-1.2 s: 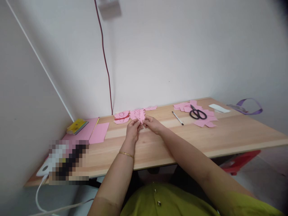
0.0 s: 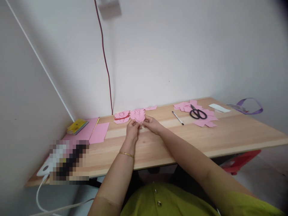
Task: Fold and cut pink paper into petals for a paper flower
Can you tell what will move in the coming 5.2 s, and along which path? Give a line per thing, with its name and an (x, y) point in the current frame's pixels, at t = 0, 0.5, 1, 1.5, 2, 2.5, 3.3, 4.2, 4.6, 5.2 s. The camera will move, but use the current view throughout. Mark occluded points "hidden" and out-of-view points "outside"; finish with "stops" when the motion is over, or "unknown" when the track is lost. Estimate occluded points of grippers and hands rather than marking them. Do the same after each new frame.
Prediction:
small folded pink paper cutout: (140, 118) (141, 119) (139, 119) (140, 121) (141, 122) (140, 124) (141, 123) (141, 121) stops

